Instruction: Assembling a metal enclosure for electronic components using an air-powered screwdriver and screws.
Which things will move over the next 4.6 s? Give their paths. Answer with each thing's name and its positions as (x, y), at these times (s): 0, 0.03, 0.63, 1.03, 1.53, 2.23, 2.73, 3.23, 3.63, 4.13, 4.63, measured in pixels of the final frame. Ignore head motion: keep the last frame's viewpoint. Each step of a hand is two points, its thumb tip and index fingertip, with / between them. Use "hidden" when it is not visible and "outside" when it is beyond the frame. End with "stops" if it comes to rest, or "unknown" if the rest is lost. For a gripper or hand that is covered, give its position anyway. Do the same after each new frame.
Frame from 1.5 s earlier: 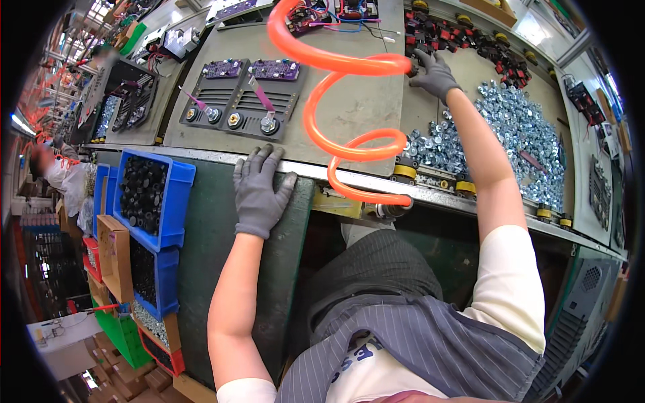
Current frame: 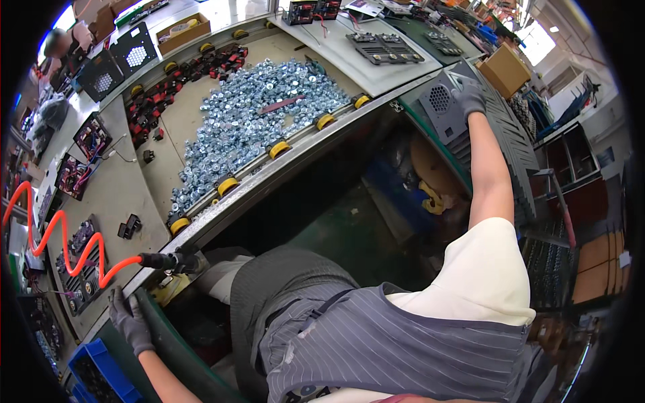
gray vented metal enclosure panel: (443, 109) (443, 108) (445, 103) (429, 86) (184, 166) (179, 385) (157, 358) (157, 359) (151, 370) stops
gray vented metal enclosure panel: hidden hidden hidden hidden hidden outside (203, 399) (201, 392) stops
left hand: (130, 296)/(116, 287) (130, 297)/(116, 288) (126, 307)/(113, 300) (129, 303)/(115, 295) (118, 297)/(97, 272) unknown
right hand: (450, 89)/(456, 77) (453, 91)/(458, 79) (442, 83)/(453, 70) (419, 48)/(428, 43) (305, 224)/(307, 217) (170, 350)/(179, 341) (159, 313)/(146, 304) (156, 332)/(144, 326) (121, 392)/(106, 385) (121, 378)/(107, 374) (108, 377)/(99, 373)

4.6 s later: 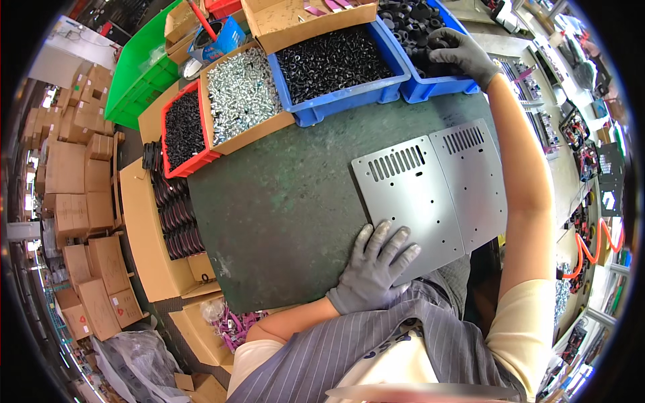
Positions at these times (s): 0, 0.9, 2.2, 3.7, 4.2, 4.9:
pneumatic screwdriver: (540, 270) (540, 270) (540, 270) (527, 260) (528, 261) (535, 268)
handful of black rubber feet: (435, 50) (424, 185) (420, 191) stops
handful of silver screws: hidden hidden hidden hidden (215, 90) (372, 233)
left hand: (409, 285)/(416, 248) (405, 233)/(406, 165) (413, 214)/(424, 182) (221, 75)/(231, 72) (208, 76)/(217, 70) (367, 200)/(384, 212)
right hand: (431, 57)/(430, 41) (424, 214)/(421, 160) (457, 82)/(450, 73) (511, 262)/(517, 245) (512, 258)/(520, 244) (571, 260)/(568, 201)

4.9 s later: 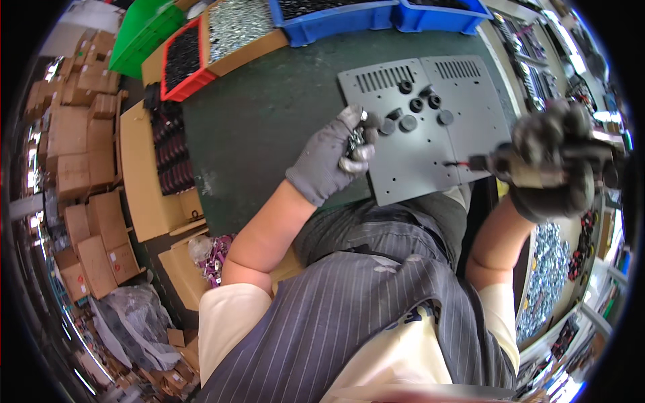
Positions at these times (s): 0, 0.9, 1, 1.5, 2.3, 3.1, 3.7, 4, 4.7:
pneumatic screwdriver: (539, 163) (520, 159) (524, 163) (553, 138) (494, 17) outside (520, 107) (522, 120) (515, 124)
black rubber foot: (405, 87) (405, 87) (405, 87) (405, 87) (410, 74) stops
handful of silver screws: (356, 141) (404, 171) (405, 174) hidden hidden hidden (367, 130) (380, 158) (386, 173)
left hand: (351, 106)/(370, 120) (410, 132)/(420, 163) (413, 132)/(424, 166) (386, 91)/(390, 105) (415, 82)/(413, 67) (424, 77)/(417, 67) (369, 103)/(385, 101) (384, 127)/(403, 124) (393, 142)/(417, 139)
right hand: (582, 183)/(567, 105) (555, 199)/(558, 88) (544, 201)/(545, 88) (568, 139)/(547, 91) (471, 18)/(463, 1) (425, 8)/outside (537, 115)/(511, 47) (538, 138)/(519, 71) (537, 125)/(515, 89)

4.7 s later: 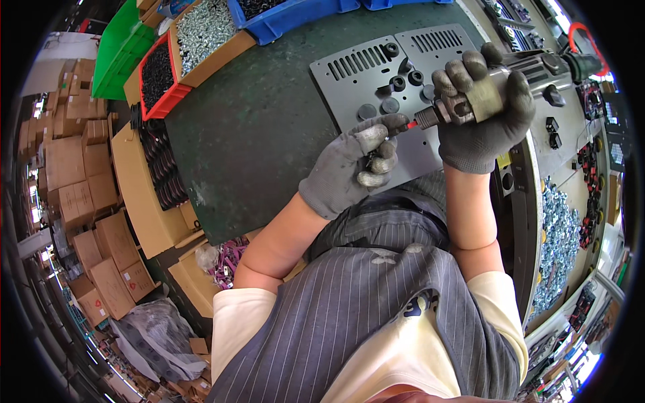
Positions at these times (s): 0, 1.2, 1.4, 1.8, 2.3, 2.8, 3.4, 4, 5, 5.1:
pneumatic screwdriver: (504, 91) outside outside outside (487, 31) (540, 91) (545, 120) (546, 82) outside outside
handful of silver screws: (371, 161) hidden hidden hidden (302, 92) (370, 136) (385, 151) hidden (350, 61) (347, 64)
left hand: (373, 128)/(399, 120) (339, 85)/(332, 67) (341, 81)/(329, 72) (336, 80)/(330, 73) (297, 72)/(313, 61) (372, 110)/(388, 99) (392, 127)/(418, 122) (415, 56)/(403, 52) (367, 34)/(374, 32) (362, 39)/(372, 39)
right hand: (529, 90)/(498, 52) outside (300, 10)/outside (288, 20)/(284, 1) (467, 31)/outside (550, 102)/(521, 28) (556, 144)/(544, 72) (551, 80)/(530, 44) outside outside

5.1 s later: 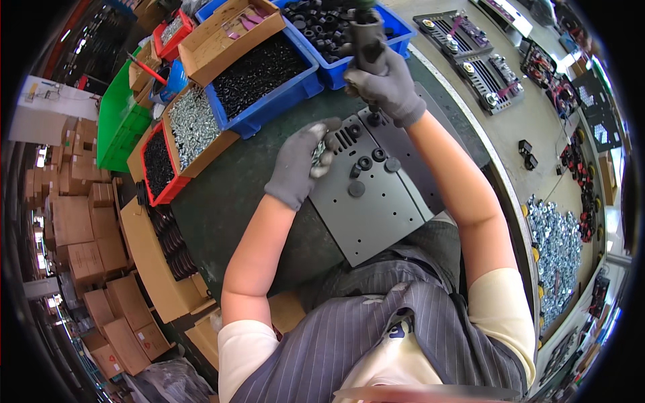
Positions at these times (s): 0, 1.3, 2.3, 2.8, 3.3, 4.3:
pneumatic screwdriver: (369, 50) (483, 131) (526, 151) (522, 145) (522, 104) (465, 39)
black rubber foot: (378, 154) (378, 154) (379, 144) (379, 139) (437, 94) (431, 96)
handful of silver screws: (319, 152) (364, 196) hidden hidden hidden hidden
left hand: (327, 127)/(338, 121) (359, 163)/(381, 165) (396, 149)/(382, 132) (378, 146)/(369, 136) (435, 100)/(429, 89) (435, 101)/(426, 93)
right hand: (348, 74)/(344, 50) (502, 138)/(473, 78) (544, 147)/(525, 121) (540, 144)/(519, 115) (526, 96)/(514, 77) (445, 36)/(446, 20)

